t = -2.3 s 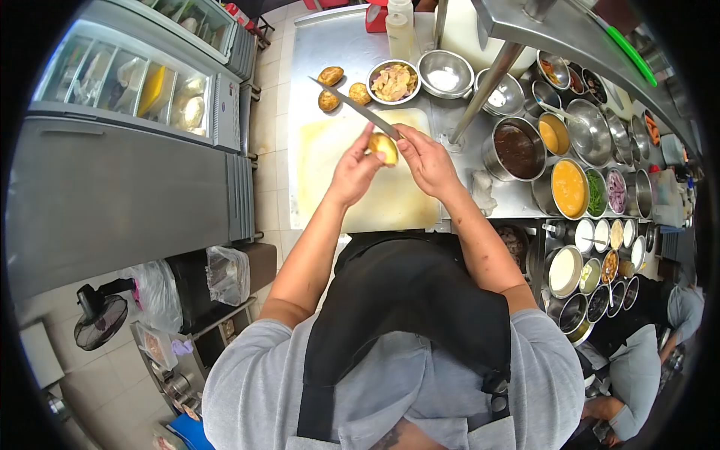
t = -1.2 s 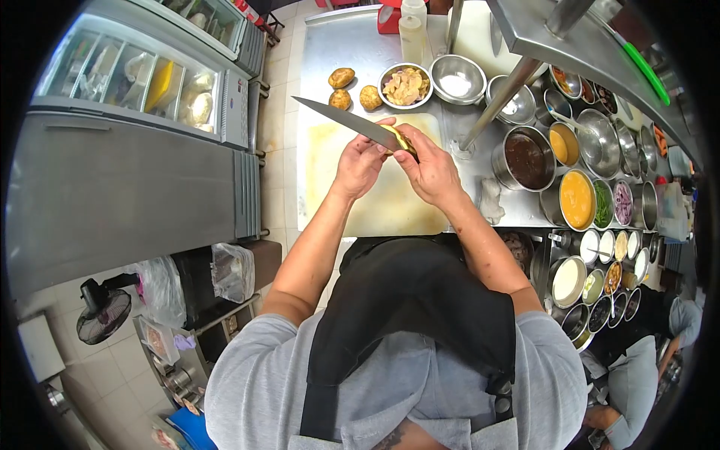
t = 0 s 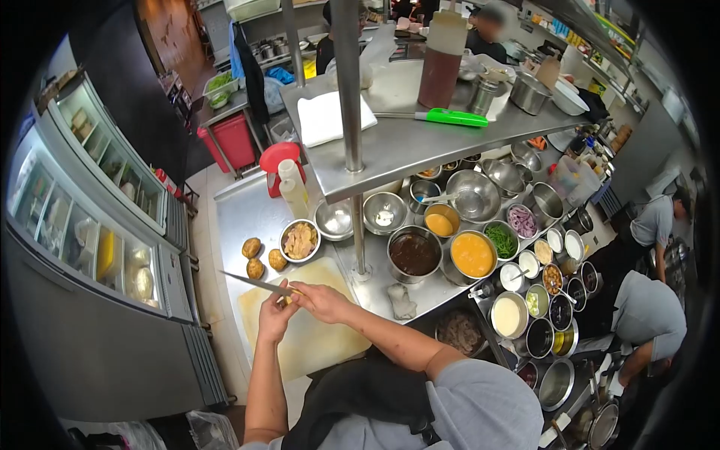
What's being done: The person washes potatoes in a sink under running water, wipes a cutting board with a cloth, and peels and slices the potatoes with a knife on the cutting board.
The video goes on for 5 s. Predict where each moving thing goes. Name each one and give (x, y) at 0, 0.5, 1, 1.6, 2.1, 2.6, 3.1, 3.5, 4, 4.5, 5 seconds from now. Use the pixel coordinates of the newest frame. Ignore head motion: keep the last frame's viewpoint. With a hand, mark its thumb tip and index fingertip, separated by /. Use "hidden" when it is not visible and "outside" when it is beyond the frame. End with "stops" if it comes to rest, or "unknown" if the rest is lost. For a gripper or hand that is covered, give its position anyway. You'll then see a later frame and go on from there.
large chef's knife with orange handle: (268, 286) (289, 278) (302, 281) (278, 294) (280, 290) (277, 285) (278, 270) (291, 276) (280, 280) stops
small peeled yellow potato: (290, 296) (296, 299) (287, 307) (287, 289) (292, 285) (293, 286) (304, 295) (286, 303) (285, 295) (295, 276) (296, 278)
left hand: (299, 302)/(288, 283) (299, 304)/(294, 288) (285, 311)/(282, 296) (287, 299)/(278, 285) (291, 296)/(283, 280) (298, 295)/(289, 278) (306, 299)/(301, 280) (285, 306)/(285, 290) (284, 297)/(286, 288) (295, 287)/(295, 277) (295, 290)/(296, 282)
right hand: (295, 297)/(294, 285) (304, 286)/(306, 287) (314, 285)/(325, 280) (299, 307)/(298, 282) (300, 303)/(299, 277) (301, 295)/(302, 278) (300, 282)/(306, 279) (306, 281)/(312, 283) (303, 290)/(301, 278) (306, 295)/(306, 267) (301, 296)/(303, 267)

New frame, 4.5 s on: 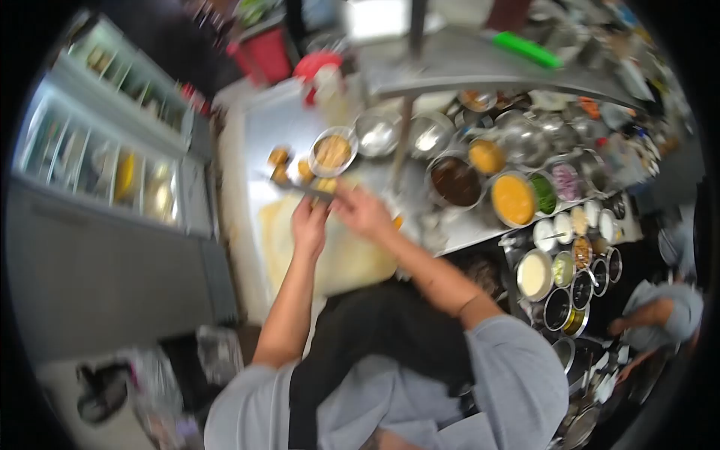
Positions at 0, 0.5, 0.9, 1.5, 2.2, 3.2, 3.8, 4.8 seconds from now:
large chef's knife with orange handle: (309, 191) (307, 194) (308, 197) (302, 202) (299, 203) (320, 192) (328, 190) (337, 199)
small peeled yellow potato: (324, 188) (325, 190) (330, 196) (325, 199) (321, 211) (309, 224) (308, 208) (307, 210)
left hand: (322, 199)/(323, 189) (321, 203)/(323, 194) (323, 205)/(328, 201) (321, 208)/(326, 205) (328, 222)/(330, 216) (309, 230)/(307, 212) (300, 217)/(302, 206) (303, 216)/(306, 204)
right hand: (334, 209)/(338, 178) (328, 210)/(334, 178) (330, 210)/(336, 185) (329, 210)/(330, 191) (324, 212)/(329, 202) (335, 198)/(346, 210) (338, 202)/(354, 205) (341, 204)/(350, 202)

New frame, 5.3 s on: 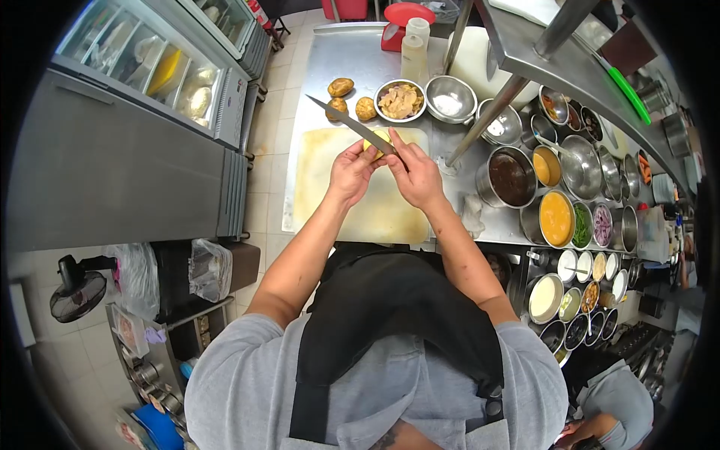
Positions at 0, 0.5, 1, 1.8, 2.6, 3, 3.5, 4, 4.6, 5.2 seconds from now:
large chef's knife with orange handle: (364, 132) (366, 129) (374, 127) (376, 129) (366, 133) (351, 130) (379, 138) (341, 143) stops
small peeled yellow potato: (377, 142) (381, 140) (387, 144) (384, 152) (372, 155) (367, 147) (366, 144) (358, 135) stops
left hand: (373, 147)/(380, 140) (372, 145)/(383, 139) (380, 148)/(391, 142) (382, 155)/(391, 149) (368, 155)/(373, 143) (372, 153)/(368, 132) (374, 157)/(365, 125) (364, 158)/(358, 120) stops
right hand: (388, 158)/(392, 131) (388, 156)/(396, 125) (394, 155)/(401, 131) (400, 149)/(395, 136) (387, 154)/(381, 136) (376, 155)/(376, 130) (385, 144)/(384, 130) (371, 166)/(377, 127) (370, 171)/(380, 130) (372, 171)/(377, 134)

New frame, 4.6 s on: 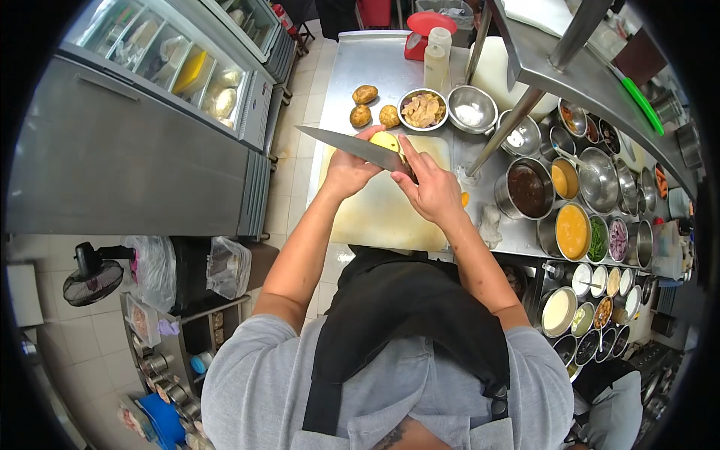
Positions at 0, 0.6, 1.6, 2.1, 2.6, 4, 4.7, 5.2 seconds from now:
large chef's knife with orange handle: (367, 151) (364, 153) (370, 143) (369, 143) (370, 133) (398, 129) (418, 128) (371, 146)
small peeled yellow potato: (385, 144) (381, 146) (384, 143) (387, 141) (402, 148) (403, 154) (395, 155) (397, 149)
left hand: (388, 164)/(382, 128) (387, 164)/(378, 131) (381, 153)/(384, 127) (377, 143)/(392, 129) (390, 152)/(398, 130) (404, 162)/(412, 139) (395, 160)/(404, 137) (395, 164)/(398, 132)
right hand: (392, 177)/(402, 138) (394, 177)/(399, 142) (395, 173)/(400, 139) (394, 175)/(405, 134) (396, 165)/(405, 127) (408, 149)/(410, 138) (427, 144)/(418, 147) (398, 175)/(408, 136)

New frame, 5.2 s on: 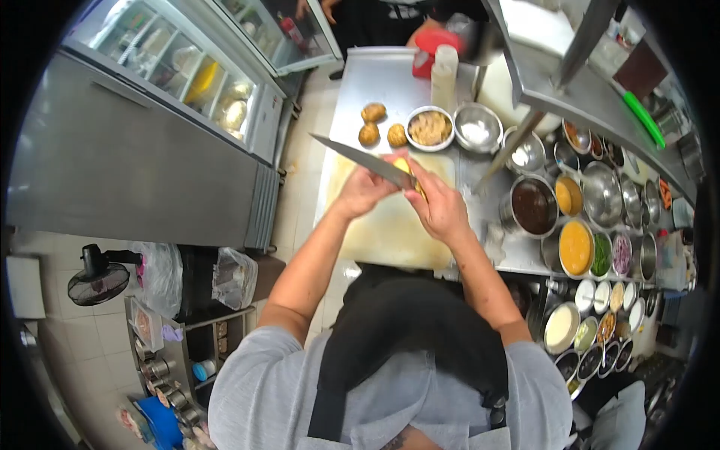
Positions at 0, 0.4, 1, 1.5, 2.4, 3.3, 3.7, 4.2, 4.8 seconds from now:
large chef's knife with orange handle: (378, 166) (399, 151) (378, 191) (363, 188) (421, 190) (421, 199) (419, 206) (421, 217) (426, 191)
small peeled yellow potato: (403, 170) (388, 181) (379, 208) (359, 206) (340, 183) stops
large oval brown potato: (374, 112) (374, 112) (374, 112) (374, 112) (374, 112) (374, 112) (374, 112) (377, 111) (367, 136)
left hand: (400, 184)/(404, 153) (394, 183)/(401, 169) (386, 180)/(391, 192) (365, 177)/(369, 193) (369, 204)/(369, 188) (346, 157)/(344, 148) (357, 134)/(357, 122) (376, 114)/(375, 105) (357, 116)/(375, 124)
right hand: (404, 196)/(413, 157) (412, 180)/(414, 159) (401, 188)/(406, 182) (394, 202)/(406, 183) (415, 218)/(417, 218) (416, 224)/(419, 232) (412, 235)/(413, 232) (416, 248)/(413, 252) (415, 225)/(425, 216)

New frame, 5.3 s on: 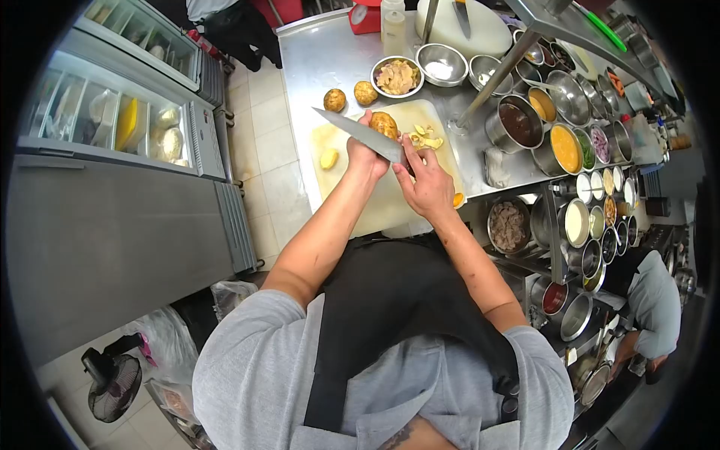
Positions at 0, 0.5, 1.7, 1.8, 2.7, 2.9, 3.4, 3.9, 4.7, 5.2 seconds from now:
large chef's knife with orange handle: (374, 139) (387, 141) (386, 135) (386, 135) (393, 105) (418, 112) (406, 120) (381, 129) (392, 105) hidden
large oval brown potato: (382, 126) (402, 130) (410, 137) (410, 137) (414, 150) (398, 130) (378, 132) (399, 123) (413, 135) (402, 145)
left hand: (366, 113)/(381, 119) (383, 115)/(399, 124) (394, 120)/(403, 126) (393, 119)/(403, 125) (402, 121)/(418, 129) (379, 105)/(400, 111) (367, 111)/(386, 121) (383, 108)/(398, 115) (397, 115)/(410, 115) (397, 119)/(411, 118)
right hand: (396, 167)/(406, 137) (400, 168)/(423, 134) (404, 161)/(421, 128) (403, 160)/(421, 128) (414, 133)/(421, 119) (424, 126)/(424, 119) (416, 130)/(427, 121) (395, 153)/(415, 119) (409, 127)/(416, 114) (408, 126)/(408, 119)

